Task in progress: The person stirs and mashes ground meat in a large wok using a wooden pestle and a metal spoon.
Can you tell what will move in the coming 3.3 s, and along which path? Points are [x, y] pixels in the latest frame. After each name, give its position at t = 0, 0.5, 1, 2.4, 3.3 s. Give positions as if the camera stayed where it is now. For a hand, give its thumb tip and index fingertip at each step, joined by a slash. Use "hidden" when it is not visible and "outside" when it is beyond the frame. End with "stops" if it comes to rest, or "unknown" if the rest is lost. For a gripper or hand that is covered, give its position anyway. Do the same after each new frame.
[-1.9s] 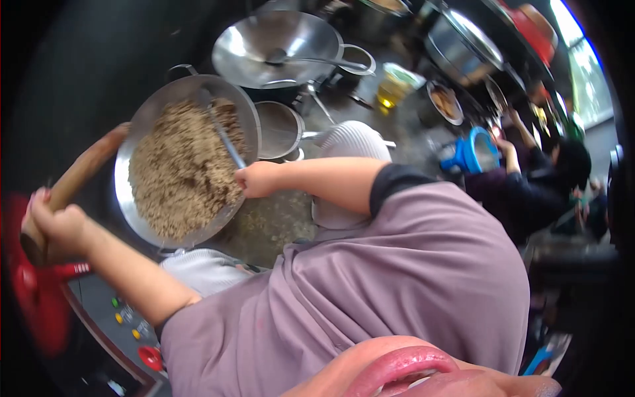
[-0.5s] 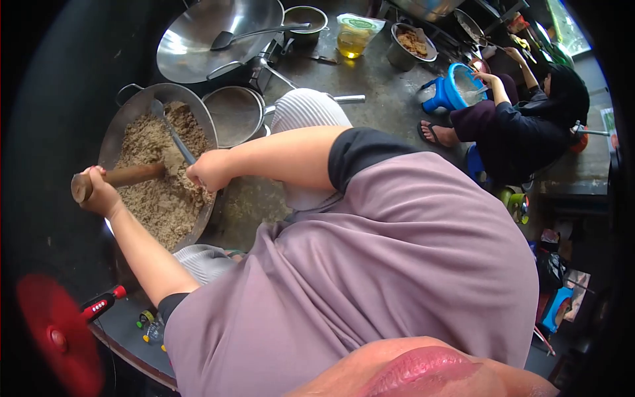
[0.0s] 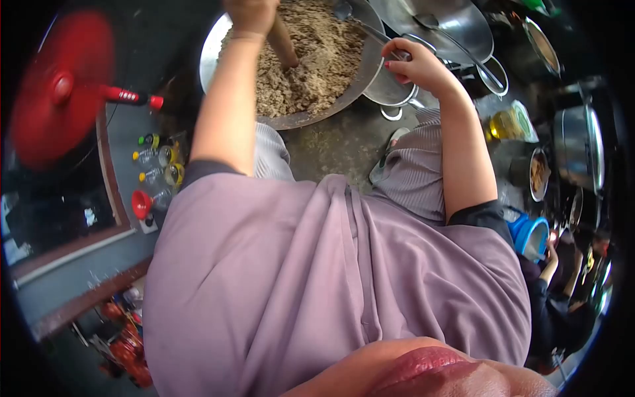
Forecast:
wooden pestle: [277, 35] [270, 35] [232, 40] [249, 16] [268, 47]
long metal spoon: [371, 32] [368, 36] [370, 41] [371, 49] [359, 46]
left hand: outside outside outside outside outside/[255, 1]
right hand: [388, 67]/[383, 58] [378, 72]/[377, 64] [374, 77]/[371, 66] [369, 90]/[369, 75] [369, 91]/[370, 81]

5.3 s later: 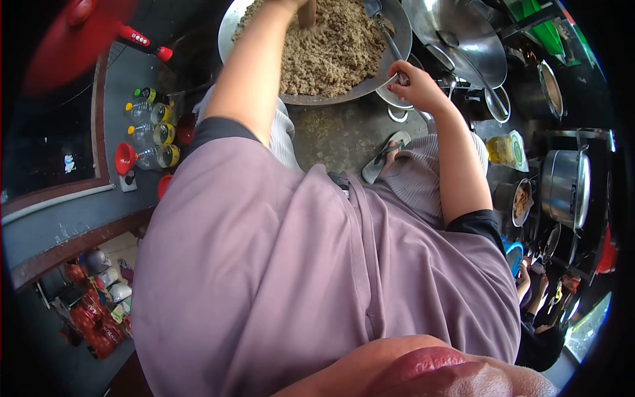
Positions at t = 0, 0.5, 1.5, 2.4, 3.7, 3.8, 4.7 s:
wooden pestle: hidden [322, 8] [283, 112] [296, 103] stops
long metal spoon: hidden [401, 34] [382, 75] [336, 62] [394, 35] [378, 28] outside

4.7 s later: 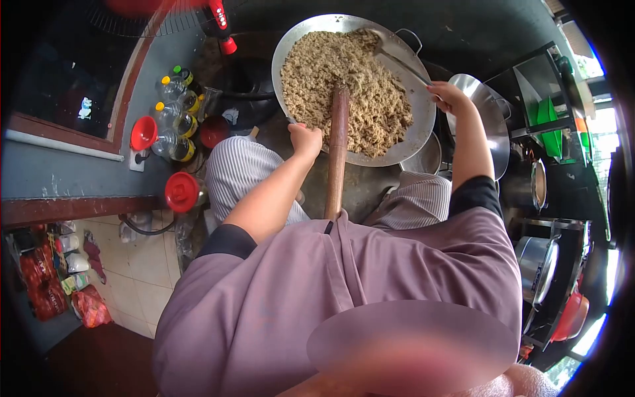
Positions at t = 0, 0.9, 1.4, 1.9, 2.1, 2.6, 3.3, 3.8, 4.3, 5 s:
long metal spoon: [405, 66] [423, 165] [383, 119] [401, 131] [410, 141] [428, 162] [394, 115] [433, 144] [405, 116] [423, 147]
left hand: [311, 129]/[299, 125] [317, 131]/[305, 126] [318, 131]/[303, 129] [318, 130]/[315, 132] [319, 130]/[318, 133] [317, 130]/[312, 131] [317, 131]/[304, 128] [318, 132]/[306, 129] [329, 137]/[317, 134] [326, 144]/[303, 135]
right hand: [428, 88]/[427, 90] [434, 199]/[436, 196] [388, 129]/[390, 136] [390, 163]/[397, 150] [402, 188]/[406, 171] [427, 185]/[427, 190] [393, 151]/[401, 138] [443, 173]/[440, 174] [408, 147]/[415, 134] [392, 185]/[377, 167]

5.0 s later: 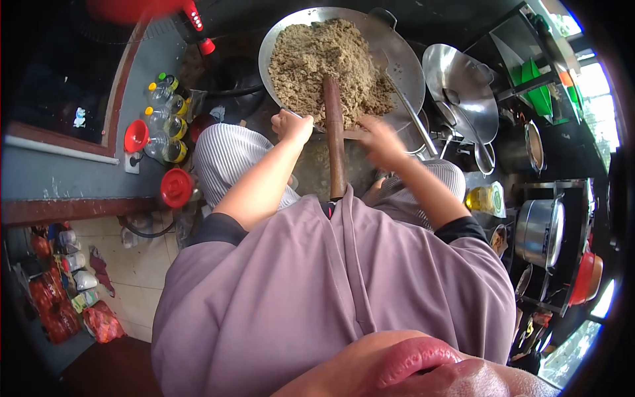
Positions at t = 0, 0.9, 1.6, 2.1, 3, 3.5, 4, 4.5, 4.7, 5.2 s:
wooden pestle: [334, 135] [402, 93] [390, 47] [376, 46] [386, 55] [365, 51] [362, 49] [362, 45] [381, 25] [379, 19]
left hand: [308, 119]/[285, 115] [364, 249]/[375, 231] [315, 132]/[310, 123] [315, 130]/[305, 127] [341, 139]/[327, 137] [345, 140]/[333, 138] [343, 140]/[330, 136] [338, 140]/[330, 137] stops
right hand: [378, 148]/[360, 132] [440, 75]/[452, 73] [412, 20]/[417, 24] [380, 24]/[388, 26] [395, 27]/[400, 29] [375, 26]/[380, 26] [375, 20]/[383, 20] [390, 16]/[394, 18] [418, 9]/[419, 7] [392, 2]/[400, 2]

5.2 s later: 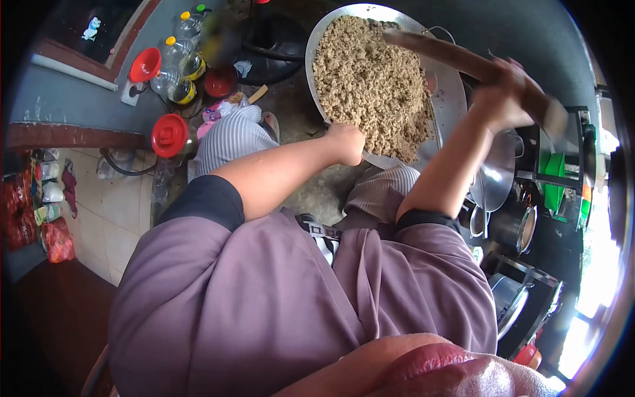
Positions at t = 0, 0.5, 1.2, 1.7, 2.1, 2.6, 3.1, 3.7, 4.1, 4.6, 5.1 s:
wooden pestle: [471, 66] [444, 61] [481, 64] [475, 64] [465, 58] [450, 64] [458, 60] [466, 52] [497, 67] [477, 77] [472, 80]
right hand: [500, 63]/[506, 66] [485, 63]/[489, 65] [511, 70]/[518, 79] [495, 65]/[504, 75] [483, 58]/[495, 67] [473, 63]/[481, 70] [486, 64]/[492, 73] [479, 53]/[489, 61] [504, 63]/[515, 73] [493, 69]/[503, 79] [489, 71]/[495, 80]

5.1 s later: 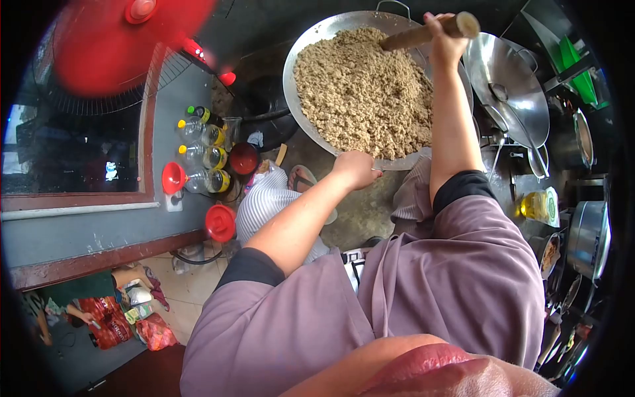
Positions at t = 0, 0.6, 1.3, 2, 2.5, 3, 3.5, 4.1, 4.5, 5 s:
wooden pestle: [424, 35] [449, 26] [395, 62] [411, 43] [416, 41] [394, 48] [379, 78] [414, 102] [446, 142] [386, 213]
left hand: [381, 174]/[364, 172] [380, 174]/[365, 172] [378, 174]/[364, 172] [378, 174]/[365, 171] [378, 173]/[364, 171] [378, 175]/[364, 172] [375, 174]/[363, 171] [375, 172]/[363, 169] [376, 171]/[363, 168] [371, 196]/[365, 173]
right hand: [429, 13]/[442, 17] [461, 1]/[469, 5] [415, 33]/[422, 34] [435, 5]/[450, 8] [475, 8]/outside [447, 10]/[448, 20] [404, 38]/[402, 38] [434, 68]/[442, 67] [480, 117]/[487, 111] [373, 228]/[374, 210]

